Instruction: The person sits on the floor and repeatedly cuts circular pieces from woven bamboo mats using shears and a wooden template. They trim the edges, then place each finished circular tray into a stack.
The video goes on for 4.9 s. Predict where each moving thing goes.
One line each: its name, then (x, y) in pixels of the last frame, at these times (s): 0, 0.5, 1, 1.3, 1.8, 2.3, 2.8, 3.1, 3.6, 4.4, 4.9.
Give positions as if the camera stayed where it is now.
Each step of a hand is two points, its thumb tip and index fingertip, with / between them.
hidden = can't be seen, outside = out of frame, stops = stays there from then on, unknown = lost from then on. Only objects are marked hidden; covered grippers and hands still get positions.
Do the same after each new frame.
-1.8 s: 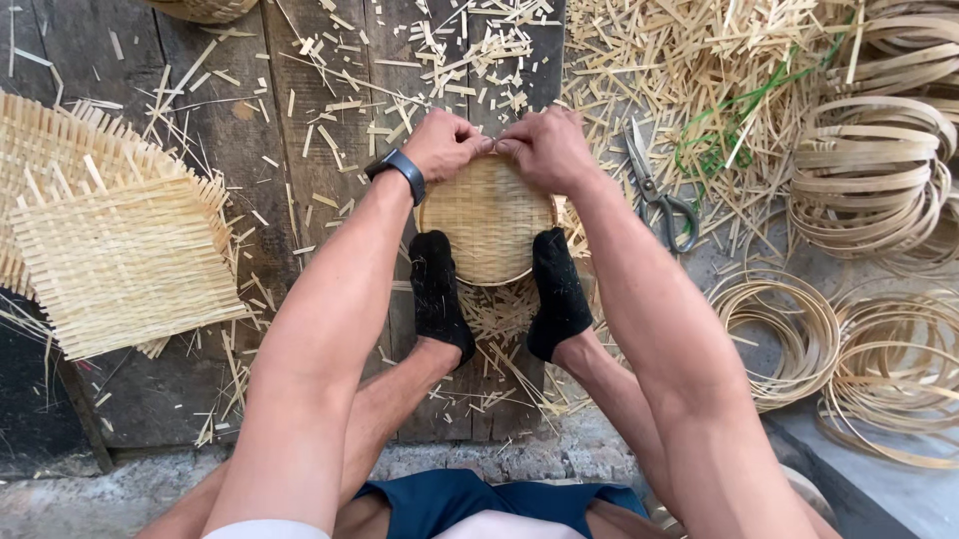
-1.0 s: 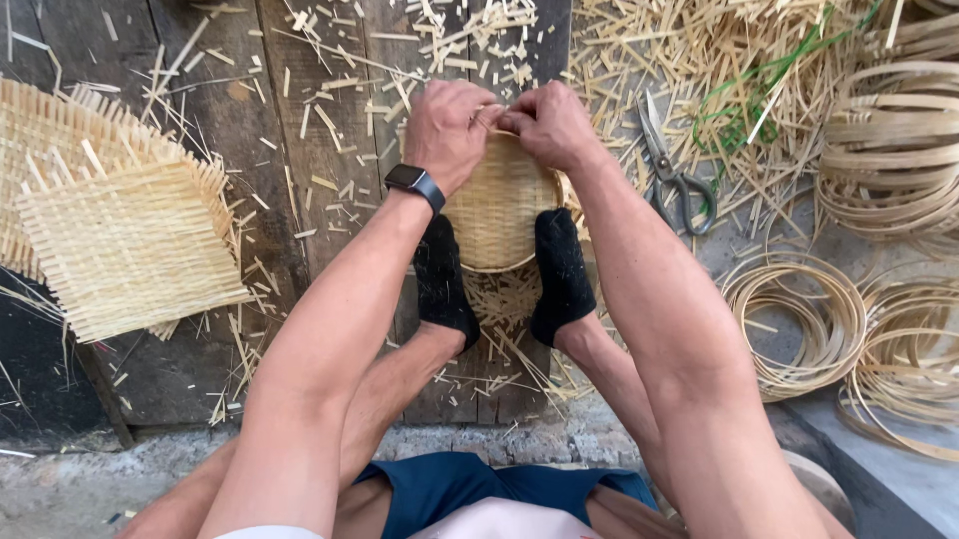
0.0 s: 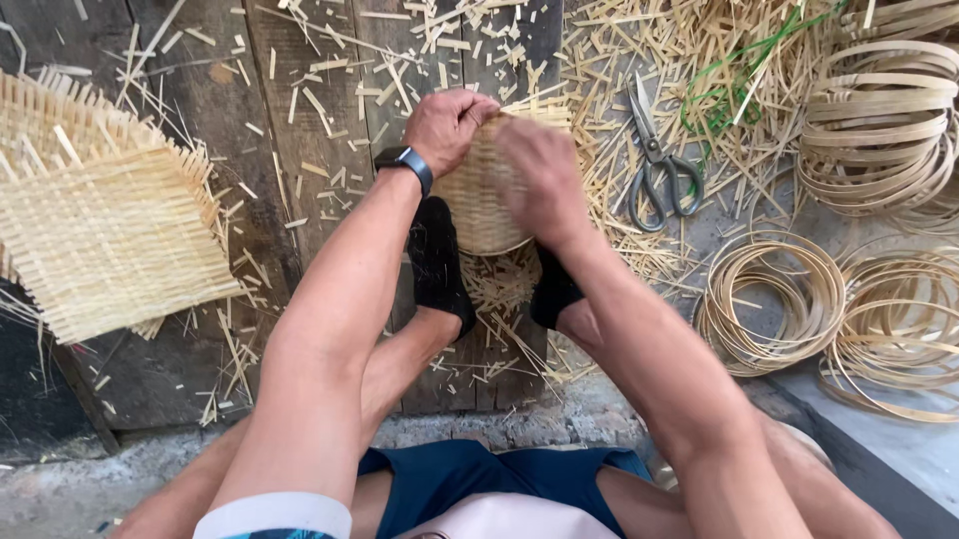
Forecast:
round woven bamboo tray with rim: (485, 183) (499, 181) (548, 159) (500, 199) (504, 199) (517, 204) (516, 209) (514, 208) (518, 209) (519, 219) (522, 224)
round wooden template: hidden hidden hidden (500, 198) (507, 199) (521, 204) (517, 209) (515, 208) (519, 209) (520, 221) (525, 224)
metal shears: (653, 156) (653, 156) (653, 156) (653, 156) (647, 185) (602, 194) (603, 187) (609, 185) (603, 186) (591, 188) (591, 190)
left hand: (493, 107)/(492, 112) (495, 102)/(492, 108) (529, 183)/(522, 162) (483, 270)/(496, 256) (537, 232)/(532, 168) (557, 236)/(512, 164) (531, 249)/(536, 173) (513, 258)/(542, 186) (536, 260)/(539, 173) (522, 265)/(561, 200) (540, 262)/(545, 189)
right hand: (485, 182)/(483, 138) (524, 99)/(514, 106) (794, 232)/(793, 226) (662, 227)/(665, 219) (642, 226)/(658, 208) (602, 221)/(640, 196) (618, 214)/(646, 196) (631, 202)/(651, 199) (629, 199)/(643, 192) (619, 211)/(637, 197) (614, 214)/(635, 193)

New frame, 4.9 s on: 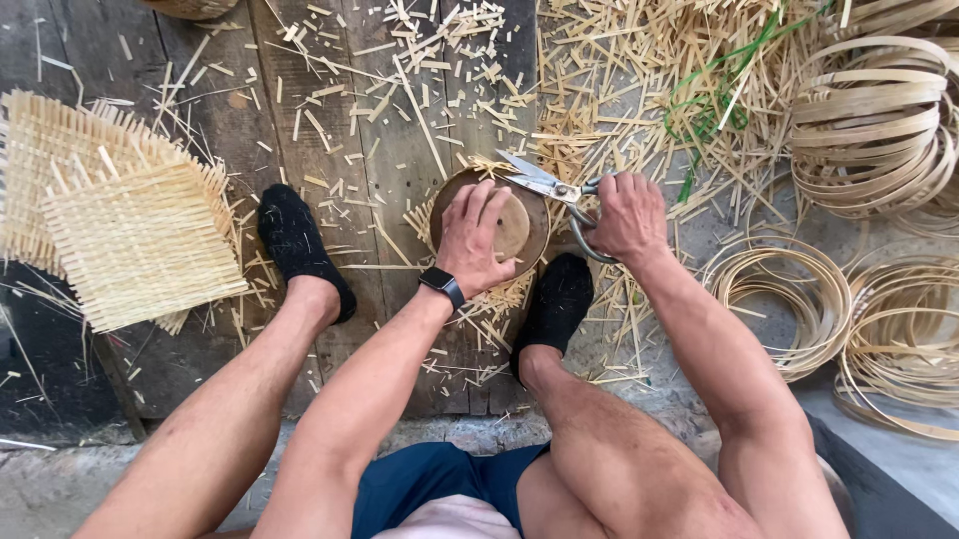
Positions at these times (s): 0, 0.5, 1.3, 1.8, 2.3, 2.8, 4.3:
round woven bamboo tray with rim: (489, 225) (484, 222) (479, 216) (483, 218) (487, 220) (495, 225) (485, 203)
round wooden template: (491, 225) (486, 222) (481, 218) (484, 220) (488, 220) (495, 229) (485, 205)
metal shears: (565, 192) (560, 189) (574, 196) (574, 194) (630, 167) (640, 151) (640, 151)
left hand: (510, 262)/(506, 190) (513, 259)/(503, 189) (516, 252)/(484, 187) (516, 261)/(509, 197) (517, 269)/(512, 207) (517, 176)/(502, 165) (461, 244)/(467, 246)
right hand: (591, 216)/(611, 194) (595, 209)/(609, 193) (589, 223)/(620, 201) (596, 214)/(617, 196) (634, 201)/(661, 187) (540, 217)/(544, 217) (529, 235)/(526, 236)

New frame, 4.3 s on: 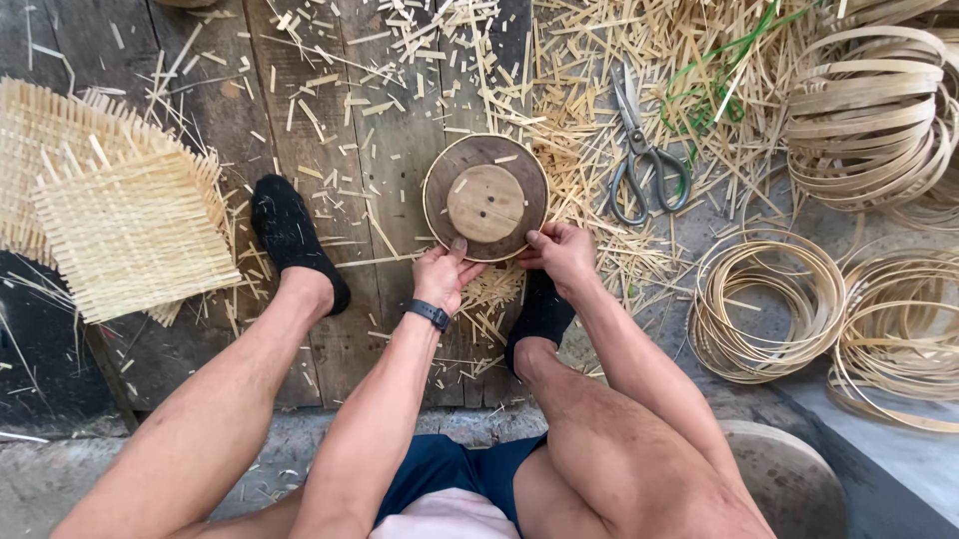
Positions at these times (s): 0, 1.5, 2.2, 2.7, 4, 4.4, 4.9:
round woven bamboo tray with rim: (485, 198) (443, 177) outside outside outside outside outside
round wooden template: (485, 199) (668, 215) (660, 215) (660, 223) (686, 258) stops
left hand: (461, 239)/(467, 241) (399, 154)/(373, 147) (307, 116)/(328, 92) outside (266, 24)/(123, 34) outside/(124, 11) outside
right hand: (529, 229)/(526, 231) (637, 232)/(706, 193) (630, 230)/(698, 199) (631, 232)/(704, 198) (628, 169)/(661, 100) outside outside

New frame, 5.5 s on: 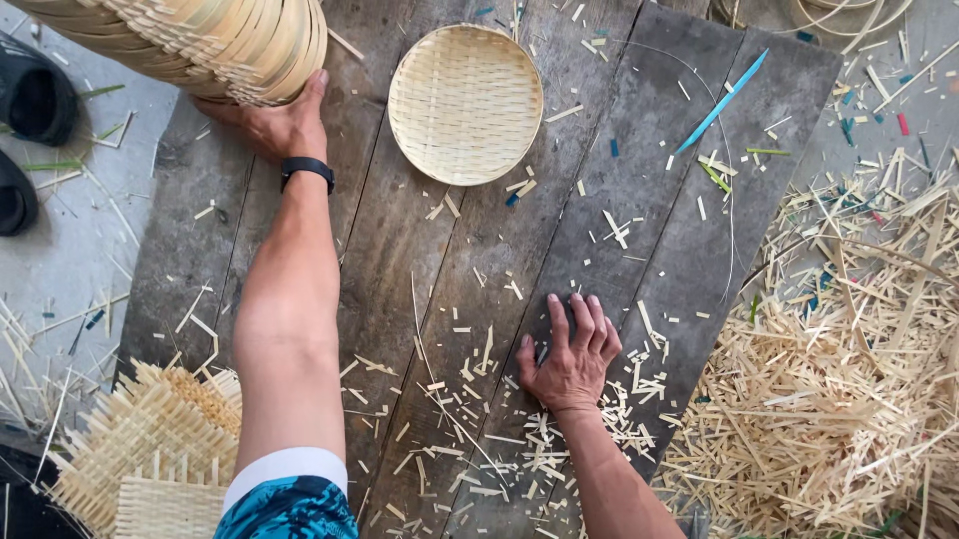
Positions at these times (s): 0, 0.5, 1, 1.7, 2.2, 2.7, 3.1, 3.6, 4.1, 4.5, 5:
left hand: (322, 73)/(188, 88) (343, 123)/(247, 129) (227, 469)/(134, 440) outside outside outside outside outside outside outside outside
right hand: (529, 337)/(555, 294) (524, 345)/(548, 302) (531, 368)/(549, 325) outside outside outside outside outside outside unknown

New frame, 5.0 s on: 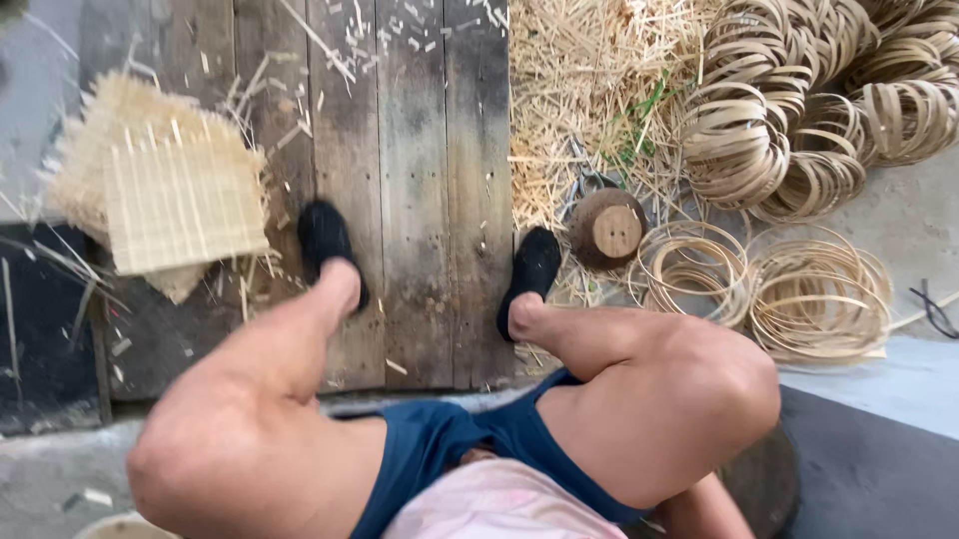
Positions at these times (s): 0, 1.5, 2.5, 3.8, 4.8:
round wooden template: (608, 229) (446, 184) hidden hidden hidden
square woven bamboo mat: (186, 202) (186, 202) (441, 159) (442, 160) (447, 164)
left hand: (360, 294)/(349, 283) (391, 185)/(376, 170) (461, 211)/(462, 218) (443, 224)/(443, 228) (504, 241)/(505, 246)
right hand: (584, 315)/(635, 265) (483, 200)/(479, 199) (489, 170)/(489, 174) (482, 182)/(490, 176) (637, 254)/(646, 249)

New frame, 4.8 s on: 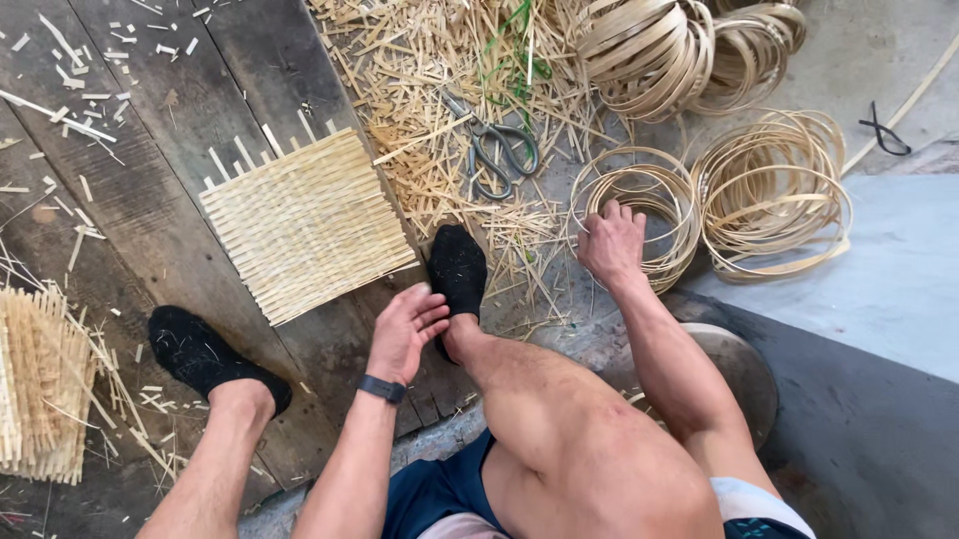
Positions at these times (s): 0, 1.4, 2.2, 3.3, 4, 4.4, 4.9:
thin bamboo hoop: (635, 213) (399, 369) (324, 293) (244, 258) (310, 228) (313, 219) (317, 221)
left hand: (419, 289)/(424, 286) (230, 240)/(303, 312) (216, 255)/(232, 285) (123, 255)/(154, 286) (241, 238)/(238, 235) (266, 244)/(249, 236) (269, 245)/(254, 241)
right hand: (581, 235)/(591, 225) (317, 309)/(282, 304) (376, 183)/(391, 232) (362, 217)/(383, 272) (362, 200)/(372, 194) (368, 195)/(369, 182) (367, 196)/(370, 185)

